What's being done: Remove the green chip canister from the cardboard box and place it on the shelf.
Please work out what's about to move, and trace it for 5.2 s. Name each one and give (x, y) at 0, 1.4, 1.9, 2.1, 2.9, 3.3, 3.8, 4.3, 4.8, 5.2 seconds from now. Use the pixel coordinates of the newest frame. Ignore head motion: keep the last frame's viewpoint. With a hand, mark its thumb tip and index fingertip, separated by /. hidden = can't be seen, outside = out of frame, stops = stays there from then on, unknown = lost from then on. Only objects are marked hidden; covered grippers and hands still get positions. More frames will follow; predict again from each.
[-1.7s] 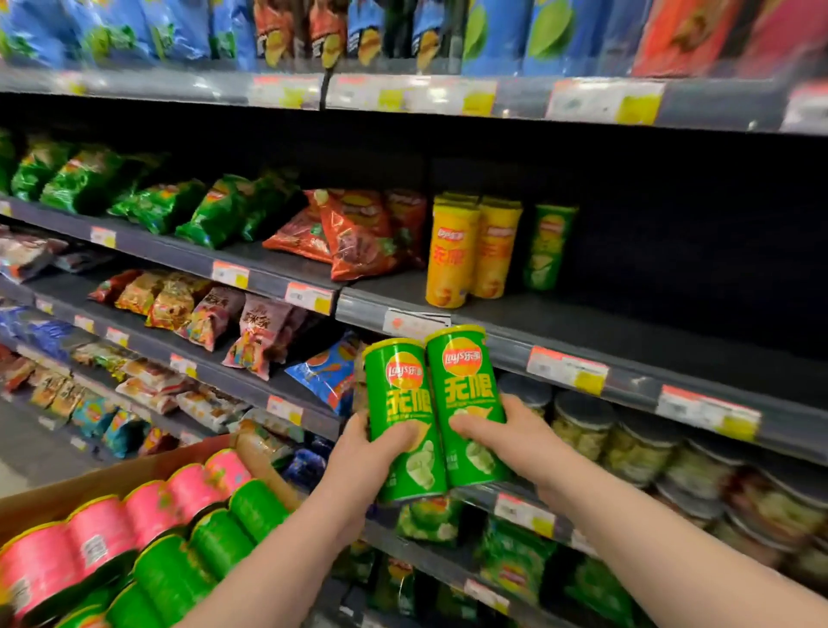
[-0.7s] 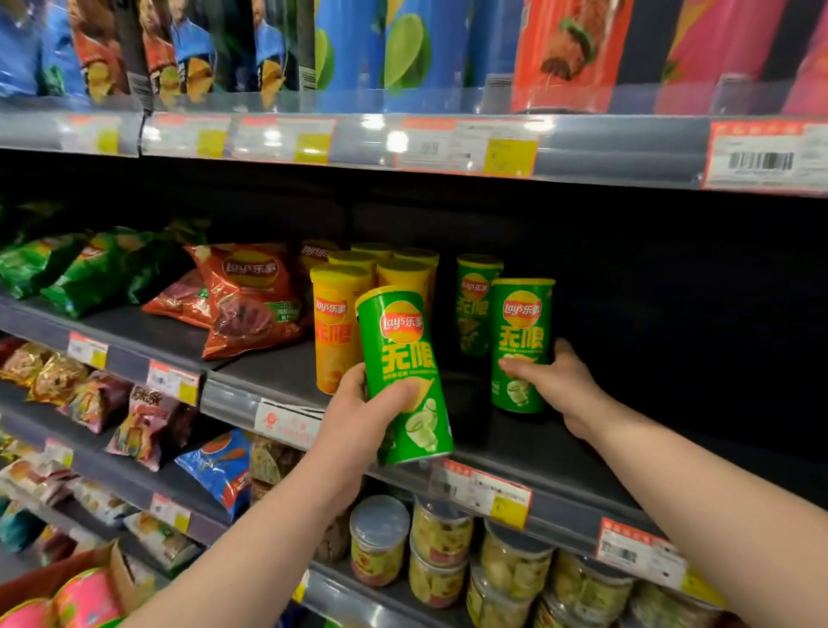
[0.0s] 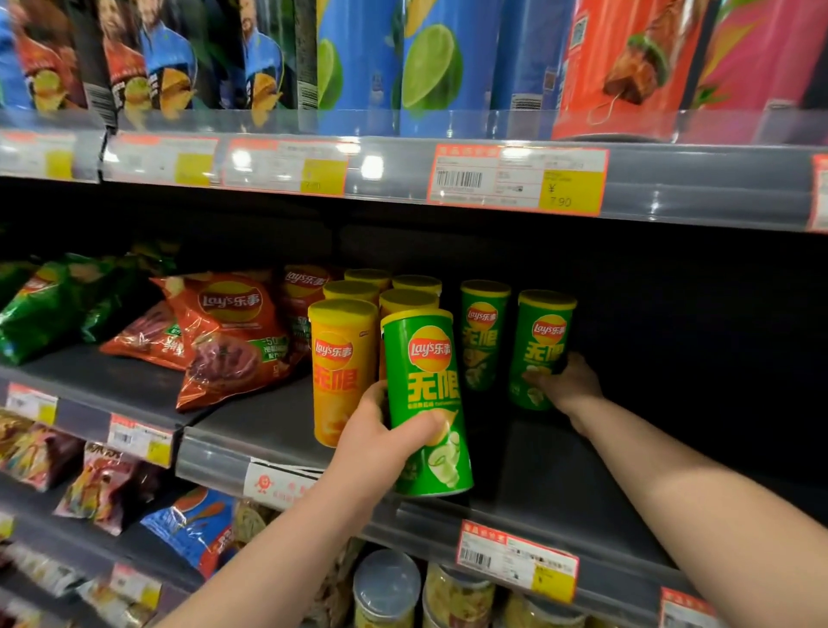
green chip canister: (426, 401) (480, 348) stops
left hand: (455, 414)/(417, 383) (447, 467)/(430, 450) (446, 468)/(431, 447) (445, 468)/(431, 446) (415, 506)/(387, 501) outside outside outside outside outside
right hand: (523, 372)/(553, 358) (461, 383)/(490, 364) (461, 376)/(489, 363) (460, 382)/(488, 365) (408, 492)/(404, 454) outside/(320, 614) outside outside outside outside

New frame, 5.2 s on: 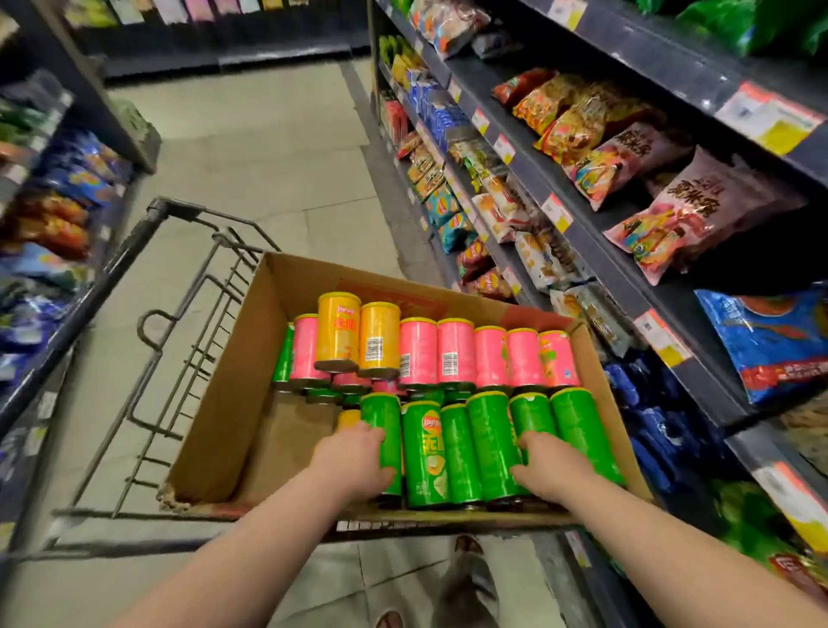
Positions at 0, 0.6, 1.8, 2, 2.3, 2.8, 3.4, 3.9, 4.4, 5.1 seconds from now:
green chip canister: (494, 444) (497, 447) (525, 442) (576, 472) (682, 550) outside hidden hidden hidden hidden
green chip canister: (382, 438) (377, 454) (437, 427) (481, 438) (563, 475) outside hidden hidden hidden hidden
left hand: (393, 469)/(383, 432) (405, 455)/(358, 427) (462, 439)/(430, 404) (500, 462)/(474, 419) (595, 523)/(563, 453) outside unknown
right hand: (513, 466)/(520, 450) (478, 450)/(505, 436) (494, 441)/(543, 412) (537, 464)/(593, 439) (633, 529)/(703, 519) outside unknown

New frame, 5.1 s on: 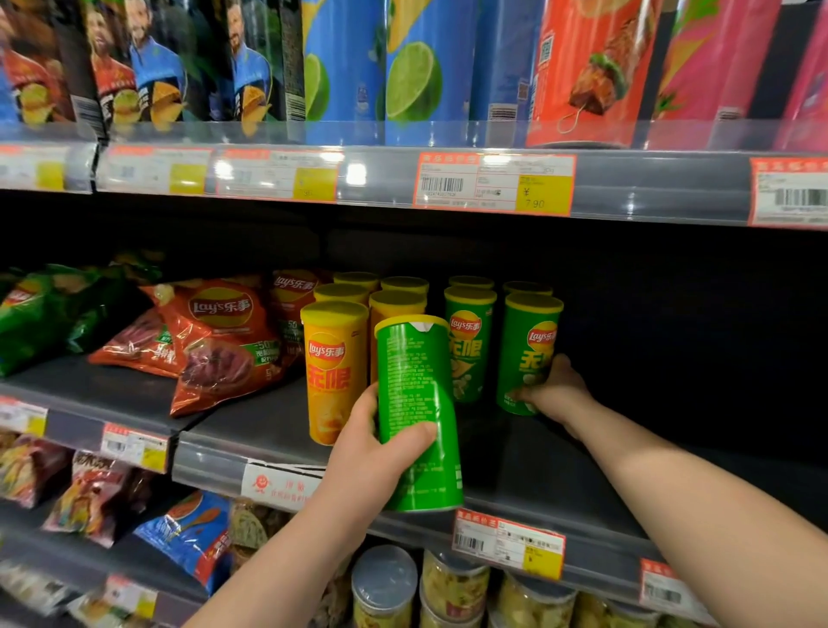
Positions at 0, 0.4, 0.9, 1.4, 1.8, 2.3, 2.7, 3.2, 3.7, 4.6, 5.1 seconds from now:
green chip canister: (419, 413) (428, 409) (469, 403) (469, 374) (466, 374) (462, 369) stops
left hand: (434, 421)/(411, 385) (447, 420)/(420, 380) (484, 427)/(442, 362) (472, 535)/(442, 456) (470, 537)/(444, 457) (469, 537)/(434, 487) (471, 533)/(442, 455) (447, 516)/(419, 470) (363, 608)/(327, 589) outside outside
right hand: (507, 396)/(538, 368) (510, 394)/(547, 371) (461, 418)/(462, 371) (450, 411)/(480, 363) (443, 424)/(477, 381) (442, 423)/(478, 382) (441, 424)/(480, 388) (436, 460)/(446, 422) (367, 605)/(378, 583) outside outside

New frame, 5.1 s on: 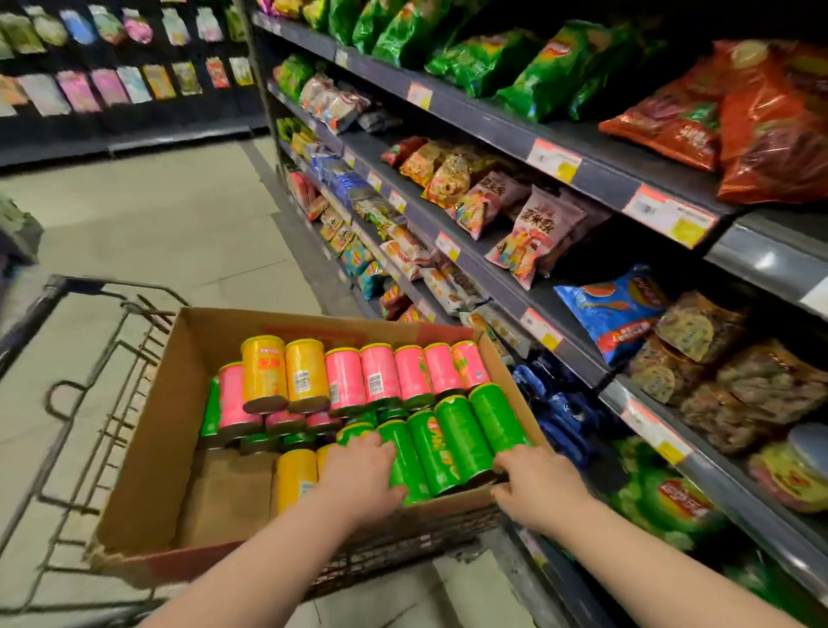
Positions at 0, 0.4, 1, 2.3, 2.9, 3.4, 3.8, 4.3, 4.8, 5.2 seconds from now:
green chip canister: (498, 420) (498, 420) (499, 420) (494, 431) (492, 429) (536, 410) (620, 432) outside outside outside
green chip canister: (463, 438) (463, 438) (469, 428) (458, 439) (440, 433) (476, 405) (547, 416) (802, 459) outside outside
left hand: (406, 485)/(391, 449) (424, 465)/(409, 438) (469, 449)/(442, 432) (473, 438)/(441, 450) (456, 427)/(421, 432) (480, 407)/(469, 403) (551, 416)/(546, 412) (815, 457)/(790, 443) outside outside
right hand: (493, 480)/(495, 462) (511, 446)/(511, 429) (501, 431)/(507, 416) (486, 437)/(497, 417) (477, 433)/(501, 417) (517, 411)/(550, 390) (596, 428)/(636, 407) outside outside outside

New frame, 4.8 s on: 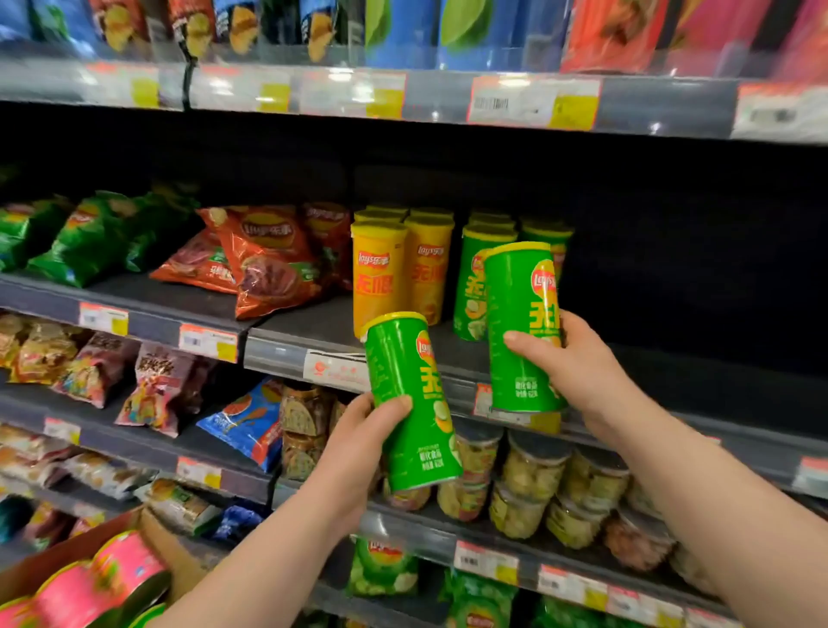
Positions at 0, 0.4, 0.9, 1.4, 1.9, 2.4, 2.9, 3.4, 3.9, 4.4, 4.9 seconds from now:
green chip canister: (524, 328) (544, 298) (541, 297) (546, 289) stops
green chip canister: (411, 400) (412, 381) (418, 379) (436, 355) (479, 296) (481, 308) (479, 305) (487, 300) stops
left hand: (408, 398)/(411, 392) (413, 378)/(414, 369) (423, 372)/(422, 362) (440, 352)/(445, 344) (455, 327)/(429, 302) (436, 409)/(424, 346) (435, 413)/(425, 347) (415, 433)/(408, 384) (308, 525)/(294, 493) outside outside
right hand: (501, 337)/(520, 317) (520, 307)/(556, 291) (518, 335)/(549, 312) (519, 308)/(530, 303) (471, 321)/(489, 289) (461, 336)/(506, 304) (461, 345)/(501, 315) (458, 371)/(465, 354) (348, 495)/(351, 464) (157, 596)/(171, 563) outside

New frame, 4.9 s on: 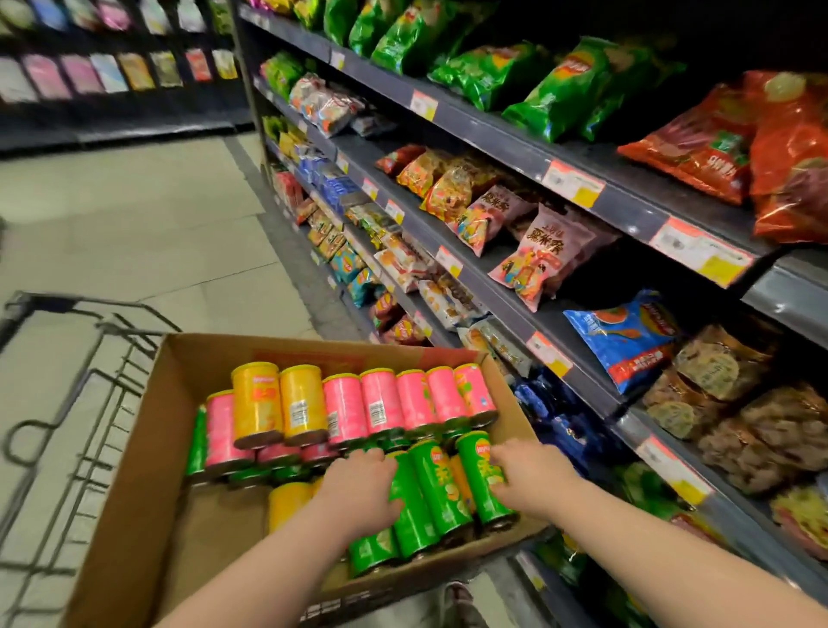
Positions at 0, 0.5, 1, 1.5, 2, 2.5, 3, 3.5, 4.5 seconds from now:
green chip canister: (441, 488) (441, 488) (438, 501) (442, 501) (459, 487) (497, 460) (592, 480) outside outside
green chip canister: (370, 546) (370, 546) (356, 557) (351, 556) (372, 525) (414, 470) (500, 458) (697, 484) outside
left hand: (401, 497)/(388, 467) (372, 510)/(355, 471) (386, 514)/(326, 490) (390, 513)/(345, 512) (409, 487)/(374, 491) (452, 465)/(417, 452) (556, 486)/(514, 447) outside/(750, 492) outside
right hand: (491, 479)/(490, 455) (462, 484)/(461, 471) (440, 499)/(449, 476) (432, 500)/(447, 476) (451, 480)/(467, 463) (486, 467)/(503, 445) (575, 486)/(600, 461) outside outside

